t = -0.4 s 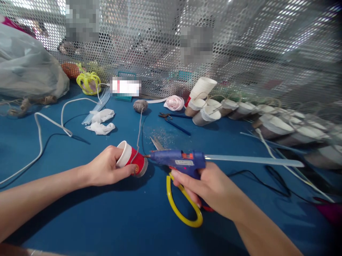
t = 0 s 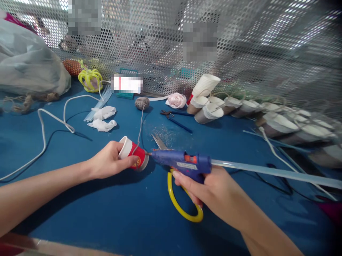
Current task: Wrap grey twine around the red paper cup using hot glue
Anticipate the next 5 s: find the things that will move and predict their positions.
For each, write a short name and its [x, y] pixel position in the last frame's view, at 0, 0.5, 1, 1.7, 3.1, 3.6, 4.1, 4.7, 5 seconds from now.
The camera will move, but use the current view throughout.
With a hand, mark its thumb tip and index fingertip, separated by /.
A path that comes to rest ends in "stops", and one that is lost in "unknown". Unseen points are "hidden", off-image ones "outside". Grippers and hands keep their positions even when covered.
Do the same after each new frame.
red paper cup: [134, 154] [134, 153] [133, 152] [136, 156] [139, 160] [138, 168] [137, 166] [138, 167] [138, 169]
blue hot glue gun: [183, 163] [183, 172] [177, 177] [185, 165] hidden hidden hidden hidden [195, 141]
grey twine strand: [141, 129] [141, 129] [141, 129] [141, 129] [154, 138] [167, 138] [165, 139] [164, 139] [157, 140]
left hand: [139, 158]/[138, 164] [140, 154]/[141, 157] [140, 151]/[142, 155] [141, 161]/[140, 166] [146, 165]/[141, 171] [146, 168]/[142, 171] [144, 172]/[143, 174] [146, 171]/[143, 174] [143, 179]/[140, 184]
right hand: [173, 170]/[190, 191] [174, 180]/[184, 197] [172, 183]/[175, 193] [176, 178]/[198, 203] [153, 124]/[153, 132] [170, 116]/[169, 128] [168, 118]/[166, 131] [167, 119]/[166, 131] [157, 126]/[158, 139]

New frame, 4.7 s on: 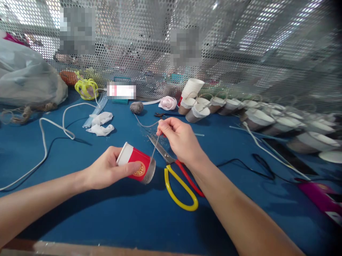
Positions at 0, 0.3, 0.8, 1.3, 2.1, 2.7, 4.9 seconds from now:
red paper cup: [136, 164] [137, 166] [136, 164] [134, 160] [131, 147] [136, 154] hidden
blue hot glue gun: hidden [182, 136] [182, 136] [182, 136] [182, 136] [182, 136] [174, 163]
grey twine strand: [158, 138] [152, 139] [146, 140] [142, 135] [131, 129] stops
left hand: [144, 166]/[142, 170] [142, 173]/[140, 180] [139, 175]/[130, 182] [137, 168]/[132, 176] [139, 148]/[140, 147] [142, 156]/[141, 160] unknown
right hand: [159, 120]/[159, 131] [151, 127]/[153, 139] [144, 134]/[147, 145] [139, 139]/[144, 149] [145, 142]/[149, 149] [157, 143]/[144, 143] [168, 167]/[165, 170]

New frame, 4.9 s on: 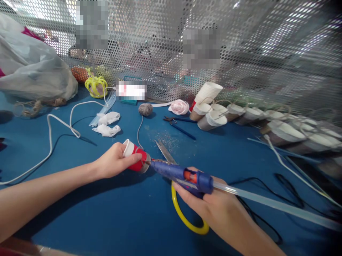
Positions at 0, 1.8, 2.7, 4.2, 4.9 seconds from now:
red paper cup: hidden [136, 159] [136, 160] [135, 159] [137, 167]
blue hot glue gun: [184, 177] [185, 177] [185, 173] [196, 178] [197, 174]
right hand: [176, 181]/[172, 182] [183, 186]/[170, 186] [180, 178]/[174, 179] [185, 188]/[202, 212] [181, 182]/[190, 191]

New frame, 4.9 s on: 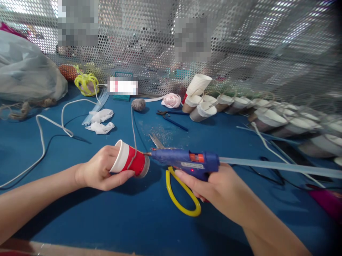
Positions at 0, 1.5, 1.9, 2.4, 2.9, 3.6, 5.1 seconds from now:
red paper cup: [131, 160] [132, 158] [130, 155] [131, 159] [132, 161] [132, 166] [132, 168]
blue hot glue gun: [187, 161] [182, 155] [187, 129] [186, 137] stops
grey twine strand: [133, 132] [133, 132] [133, 132] [133, 132] [152, 137] [157, 139] [148, 139]
left hand: [130, 171]/[123, 179] [133, 164]/[124, 174] [133, 160]/[122, 170] [134, 165]/[126, 173] [137, 161]/[127, 172] [138, 163]/[133, 172] [134, 176]/[126, 187]
right hand: [174, 170]/[182, 178] [172, 163]/[189, 179] [184, 131]/[183, 138] [165, 133]/[166, 143] [149, 128]/[149, 132] [158, 122]/[158, 131] [147, 134]/[149, 144]

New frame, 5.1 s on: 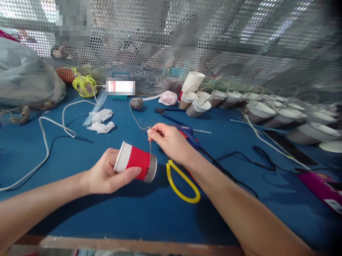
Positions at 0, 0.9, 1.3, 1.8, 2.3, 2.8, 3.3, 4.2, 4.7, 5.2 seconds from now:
red paper cup: [136, 162] [134, 161] [132, 156] [128, 142] [135, 151] [140, 163] [144, 169] [137, 163] [127, 152] [126, 154]
blue hot glue gun: [187, 134] [187, 134] [187, 134] [187, 134] [187, 134] [187, 134] [187, 134] [187, 134] [181, 126] [182, 124]
grey twine strand: [148, 135] [141, 137] [141, 136] [135, 121] [135, 121] [135, 121] [145, 142] [124, 117] stops
left hand: [138, 169]/[131, 179] [137, 169]/[123, 181] [136, 154]/[130, 166] [133, 140]/[139, 145] [140, 141]/[142, 146] [145, 169]/[142, 175] [147, 183]/[142, 188] [143, 150]/[134, 168] [129, 139]/[127, 157] [130, 140]/[126, 157]
right hand: [147, 130]/[149, 139] [139, 141]/[142, 148] [139, 143]/[141, 149] [140, 145]/[147, 148] [150, 157]/[150, 154] [159, 139]/[145, 148] [144, 151]/[145, 154] [183, 123]/[181, 125] [186, 133]/[188, 130] unknown

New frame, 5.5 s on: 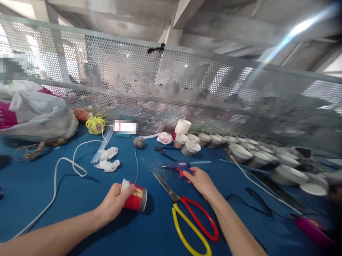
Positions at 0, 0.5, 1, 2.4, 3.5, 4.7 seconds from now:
red paper cup: [134, 196] [131, 182] [135, 181] stops
blue hot glue gun: [181, 168] [177, 167] [169, 182] [171, 194] stops
left hand: [137, 183]/[133, 202] [132, 174]/[129, 190] [136, 172]/[128, 185] [137, 173]/[128, 188] [136, 175]/[130, 191] [136, 179]/[128, 194]
right hand: [182, 170]/[182, 168] [169, 174]/[168, 180] [162, 189]/[177, 205] [165, 194]/[164, 201] [166, 197]/[165, 205] [171, 198]/[163, 206]

